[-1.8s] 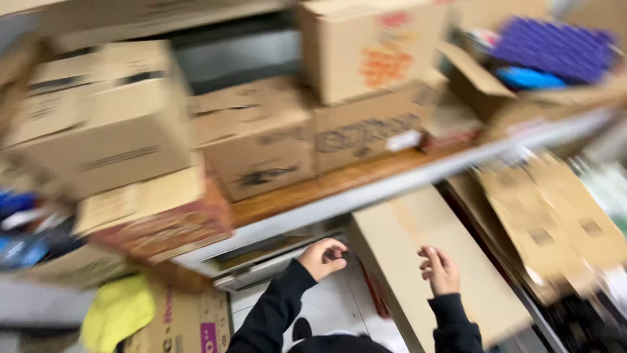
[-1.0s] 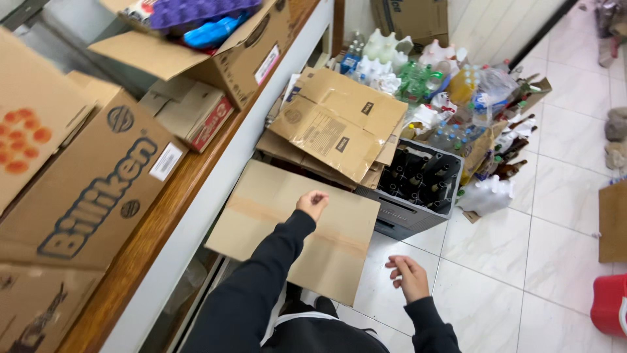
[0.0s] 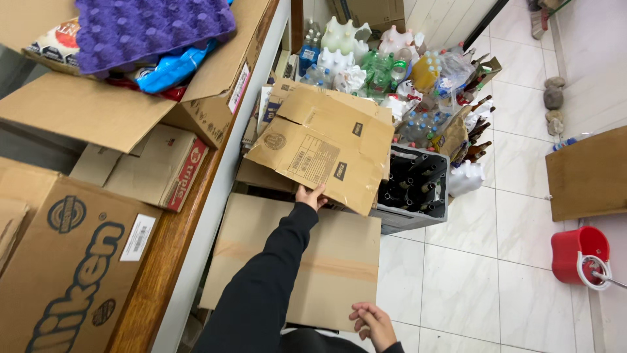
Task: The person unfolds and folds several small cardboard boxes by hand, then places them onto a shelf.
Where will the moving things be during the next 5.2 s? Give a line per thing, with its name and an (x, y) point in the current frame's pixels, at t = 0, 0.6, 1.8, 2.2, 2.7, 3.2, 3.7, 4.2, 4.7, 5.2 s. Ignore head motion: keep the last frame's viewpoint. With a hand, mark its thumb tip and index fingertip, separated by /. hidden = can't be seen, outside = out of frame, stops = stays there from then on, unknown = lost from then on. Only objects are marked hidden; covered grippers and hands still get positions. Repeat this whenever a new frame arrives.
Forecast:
small ZURU cardboard box: (321, 145) (330, 248) (308, 250) (309, 271) (317, 260) (314, 262) (313, 262) (319, 245) (317, 243) (317, 250)
left hand: (324, 185)/(313, 183) (265, 280)/(264, 269) (264, 289)/(260, 249) (245, 284)/(264, 247) (279, 258)/(303, 225) (273, 252)/(289, 224) (267, 256)/(287, 219) (302, 266)/(306, 217) (320, 265)/(312, 238) (329, 215)/(312, 173)
right hand: (359, 310)/(352, 309) (391, 259)/(408, 230) (338, 274)/(362, 234) (357, 304)/(355, 274) (318, 321)/(325, 283) (331, 306)/(333, 300) (329, 271)/(338, 246) (314, 240)/(337, 201) (322, 238)/(339, 224) (321, 246)/(344, 233)

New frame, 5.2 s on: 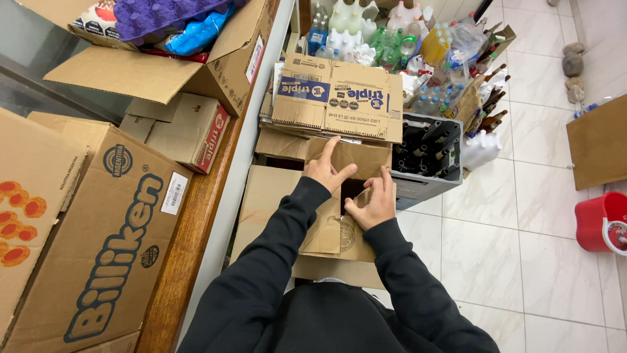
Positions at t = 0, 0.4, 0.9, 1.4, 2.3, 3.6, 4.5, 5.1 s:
small ZURU cardboard box: (345, 201) (342, 212) (338, 212) (337, 214) (330, 218) (328, 218) (335, 212) (345, 211)
left hand: (355, 168)/(336, 131) (346, 179)/(334, 186) (322, 200)/(324, 187) (312, 198)/(323, 197) (303, 198)/(313, 200) (308, 207)/(294, 177) (313, 214)/(304, 183) (310, 231)/(303, 187)
right hand: (348, 201)/(369, 188) (352, 198)/(371, 185) (353, 206)/(371, 193) (357, 212)/(366, 195) (353, 214)/(347, 205) (344, 195)/(349, 189) (353, 210)/(365, 204) (357, 203)/(386, 192)

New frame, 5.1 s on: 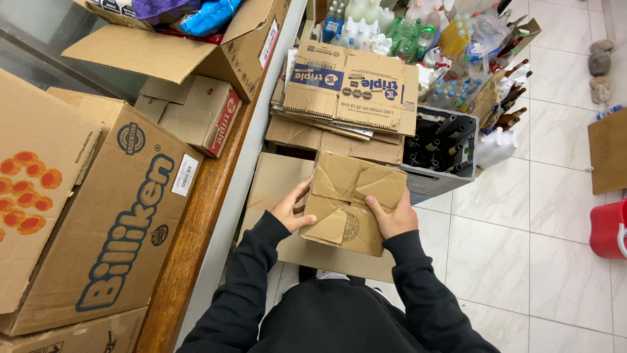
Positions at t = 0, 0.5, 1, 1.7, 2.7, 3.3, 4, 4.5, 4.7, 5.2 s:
small ZURU cardboard box: (353, 202) (352, 171) (353, 173) (355, 207) (342, 205) (338, 201) (344, 204) (342, 203) (343, 204) (349, 204)
left hand: (316, 220)/(312, 176) (292, 196)/(295, 187) (302, 218)/(306, 190) (290, 212)/(295, 192) (311, 172)/(323, 157) (295, 172)/(311, 151) (317, 184)/(312, 175) (339, 199)/(338, 167) (335, 192)/(333, 165) (328, 185)/(325, 169)
right hand: (365, 194)/(395, 184) (414, 205)/(405, 177) (368, 222)/(391, 189) (377, 250)/(404, 210) (370, 257)/(379, 255) (361, 234)/(360, 234) (350, 209)/(355, 170) (347, 198)/(365, 171) (346, 198)/(364, 173) (348, 196)/(371, 184)

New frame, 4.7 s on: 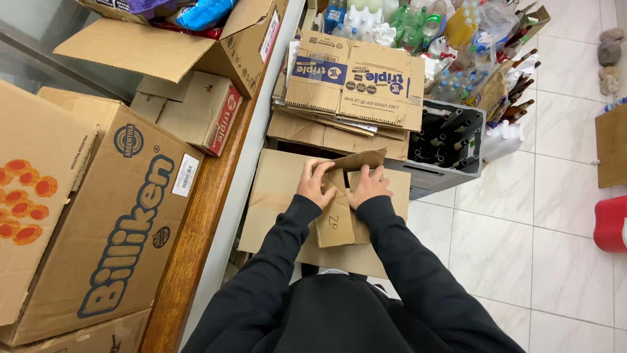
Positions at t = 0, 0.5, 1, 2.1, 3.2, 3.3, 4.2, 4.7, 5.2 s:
small ZURU cardboard box: (346, 201) (352, 202) (352, 211) (355, 211) (348, 210) (347, 209) (333, 200) (312, 211) (292, 272)
left hand: (337, 190)/(336, 162) (331, 182)/(328, 166) (346, 199)/(328, 201) (352, 202)/(360, 189) (336, 212)/(317, 179) (332, 204)/(298, 178) (316, 225)/(298, 207) (296, 243)/(276, 221) (292, 320)/(255, 300)
right hand: (349, 195)/(367, 170) (351, 194)/(375, 181) (361, 206)/(388, 200) (369, 212)/(381, 205) (349, 185)/(367, 172) (351, 185)/(369, 173) (363, 215)/(370, 202) (350, 232)/(352, 213) (345, 259)/(331, 234)

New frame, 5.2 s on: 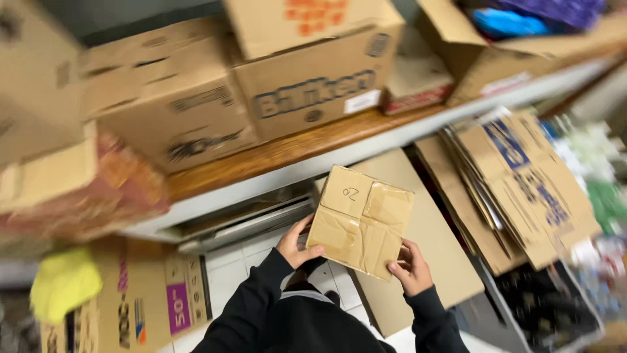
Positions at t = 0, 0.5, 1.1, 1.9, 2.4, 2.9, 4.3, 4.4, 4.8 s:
small ZURU cardboard box: (360, 222) (275, 231) (120, 70) outside (98, 4) (98, 13) hidden hidden hidden
left hand: (322, 248)/(312, 212) (269, 299)/(217, 243) (149, 180)/(11, 125) (102, 75)/(25, 40) (147, 105)/(116, 74) (218, 136)/(201, 108) (419, 320)/(444, 314) (420, 313)/(445, 306) (436, 293)/(446, 282)
right hand: (389, 264)/(395, 241) (342, 254)/(337, 219) (227, 146)/(226, 60) (180, 38)/outside (187, 66)/(177, 9) (264, 112)/(259, 70) (422, 316)/(441, 303) (431, 315)/(447, 301) (506, 278)/(505, 269)

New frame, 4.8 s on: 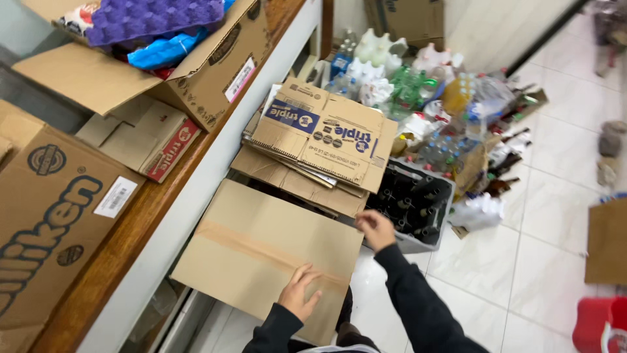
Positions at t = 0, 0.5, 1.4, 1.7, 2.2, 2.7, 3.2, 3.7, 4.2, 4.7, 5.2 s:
cardboard box with blue Triple logo: (324, 133) (329, 129) (329, 221) (312, 295) (293, 290) (288, 271) (269, 241) (285, 269) (276, 277) (287, 270) (273, 260)
left hand: (320, 291)/(321, 273) (320, 290)/(319, 276) (258, 228)/(253, 219) (259, 243)/(269, 253) (252, 238)/(273, 240) (247, 230)/(272, 214) (232, 232)/(241, 201) (220, 277)/(239, 255) (215, 284)/(239, 269) (206, 268)/(243, 241) (225, 247)/(236, 224)
right hand: (361, 224)/(355, 218) (349, 158)/(375, 147) (352, 271)/(359, 257) (344, 327)/(355, 312) (323, 324)/(338, 276) (309, 300)/(306, 258) (292, 295)/(298, 261) (310, 294)/(336, 275) (295, 277)/(301, 268) (298, 286)/(301, 283) (299, 305)/(299, 304)

